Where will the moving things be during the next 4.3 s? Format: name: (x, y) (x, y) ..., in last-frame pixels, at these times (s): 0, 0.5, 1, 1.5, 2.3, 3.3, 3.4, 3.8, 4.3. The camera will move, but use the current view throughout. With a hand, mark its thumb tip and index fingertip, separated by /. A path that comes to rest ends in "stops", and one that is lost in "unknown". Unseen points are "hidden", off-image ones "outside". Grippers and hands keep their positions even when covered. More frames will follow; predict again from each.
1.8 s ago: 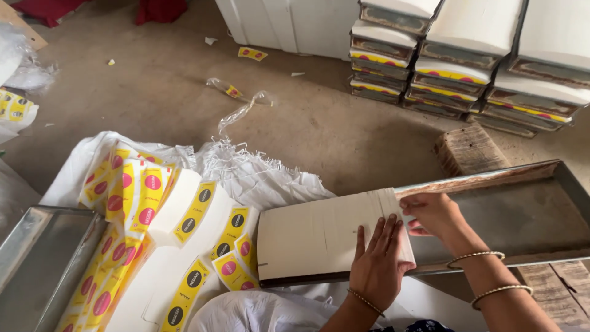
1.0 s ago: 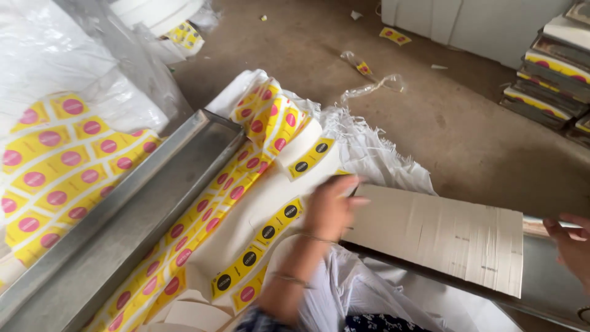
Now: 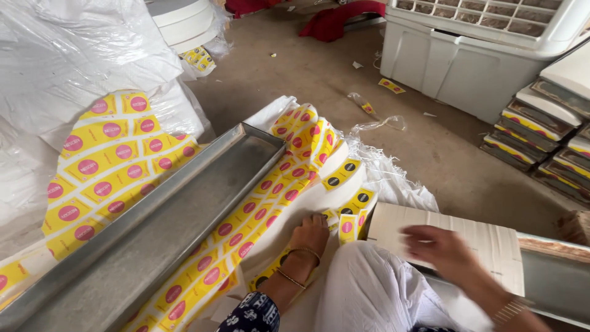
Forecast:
stack of yellow cup blanks with black circles: (326, 221) (323, 224) (313, 228) (311, 225) (370, 272) (358, 269) (358, 270) (355, 272) (506, 245)
left hand: (320, 231)/(319, 218) (314, 234)/(313, 231) (300, 251)/(297, 239) (297, 265)/(292, 247) (336, 266)/(341, 250) (330, 277)/(331, 250) (325, 271)/(325, 243) (345, 275)/(347, 255) (423, 224)/(422, 201)
right hand: (412, 242)/(404, 231) (321, 215)/(322, 220) (313, 211)/(313, 213) (305, 220)/(311, 217) (394, 277)/(385, 257) (358, 274)/(368, 259) (359, 275)/(368, 258) (358, 283)/(366, 255) (505, 243)/(512, 246)

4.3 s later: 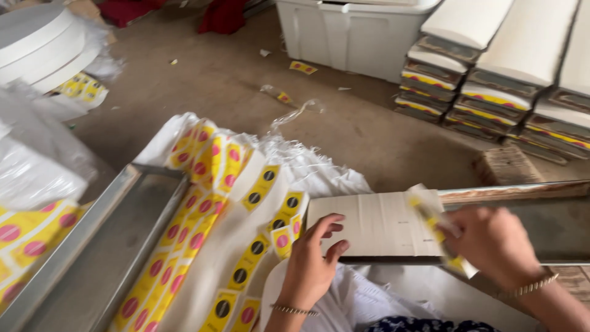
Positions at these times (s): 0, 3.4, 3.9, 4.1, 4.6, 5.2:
bunch of yellow cup blanks with pink circles: hidden outside outside outside outside (367, 312)
left hand: (349, 245)/(343, 218) outside/(244, 314) (228, 308)/(231, 307) (226, 331)/(218, 325) outside (369, 320)/(346, 280)

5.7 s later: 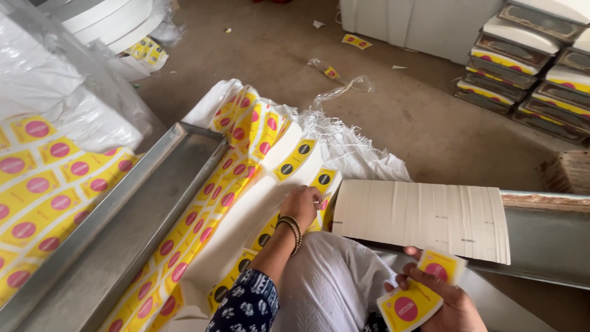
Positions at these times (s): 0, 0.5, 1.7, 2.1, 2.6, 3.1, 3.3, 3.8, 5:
bunch of yellow cup blanks with pink circles: (421, 290) (426, 279) (459, 266) (436, 306) (455, 275) (453, 276) (460, 276) (451, 269) (465, 296)
yellow cup blank with pink circles: (317, 205) hidden (343, 207) (444, 266) hidden hidden hidden hidden hidden
yellow cup blank with pink circles: (327, 206) (327, 206) (327, 206) (327, 206) (327, 206) (318, 215) (308, 182) (452, 268) hidden
left hand: (319, 205)/(317, 194) (327, 200)/(321, 191) (336, 194)/(349, 174) (455, 242)/(475, 238) (384, 216)/(381, 210) (310, 197)/(305, 193) (294, 169)/(288, 161) (426, 278)/(412, 263) outside
right hand: (418, 275)/(412, 255) (406, 266)/(402, 261) (461, 241)/(435, 237) (469, 247)/(428, 248) (452, 252)/(441, 239) (452, 254)/(437, 241) (464, 250)/(440, 239) (474, 236)/(436, 227) (475, 270)/(473, 268)

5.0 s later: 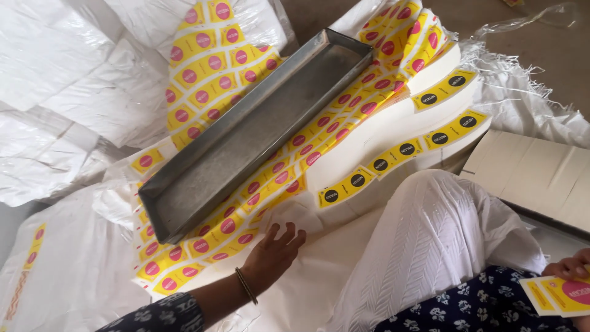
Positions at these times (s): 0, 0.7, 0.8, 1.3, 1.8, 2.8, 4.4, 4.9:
bunch of yellow cup blanks with pink circles: (564, 295) (570, 284) (570, 283) (492, 276) (504, 262) (513, 295) (534, 273) (550, 281)
left hand: (288, 255)/(296, 238) (281, 260)/(303, 221) (288, 259)/(292, 217) (424, 292)/(444, 268) (461, 243)/(444, 226) (483, 223)/(484, 193) unknown
right hand: outside outside outside/(587, 255) (543, 259)/(478, 247) (505, 264)/(497, 250) (522, 272)/(497, 261) (537, 267)/(508, 234) (550, 270)/(520, 236)

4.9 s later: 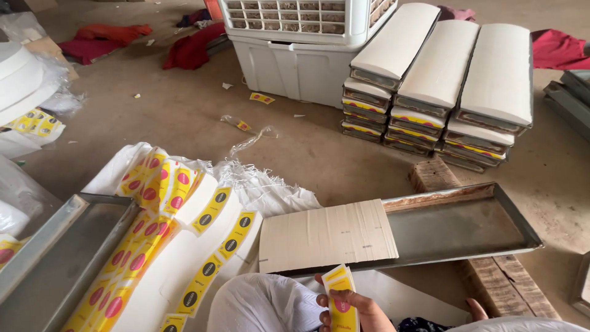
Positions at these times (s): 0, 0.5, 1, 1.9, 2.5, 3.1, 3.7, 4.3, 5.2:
bunch of yellow cup blanks with pink circles: (342, 302) (358, 301) (375, 307) (371, 296) (365, 305) (361, 295) (271, 306) (257, 311) (419, 221)
right hand: (335, 296)/(318, 280) (351, 274)/(336, 264) (365, 261)/(365, 265) (365, 265)/(348, 262) (377, 257)/(346, 269) (368, 259)/(347, 256) (290, 312)/(287, 297) (271, 315)/(273, 297) (424, 216)/(429, 214)

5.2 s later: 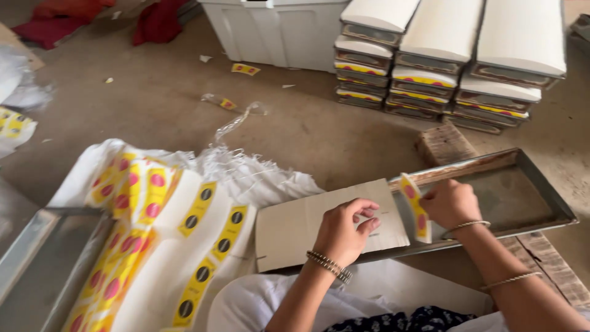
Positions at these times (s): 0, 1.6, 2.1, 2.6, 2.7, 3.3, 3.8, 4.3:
stack of yellow cup blanks with black circles: hidden outside outside outside (178, 331) outside outside (169, 325)
left hand: (377, 222)/(375, 208) outside/(177, 315) outside/(173, 312) outside/(171, 312) outside/(174, 316) outside outside/(97, 318) outside/(103, 312)

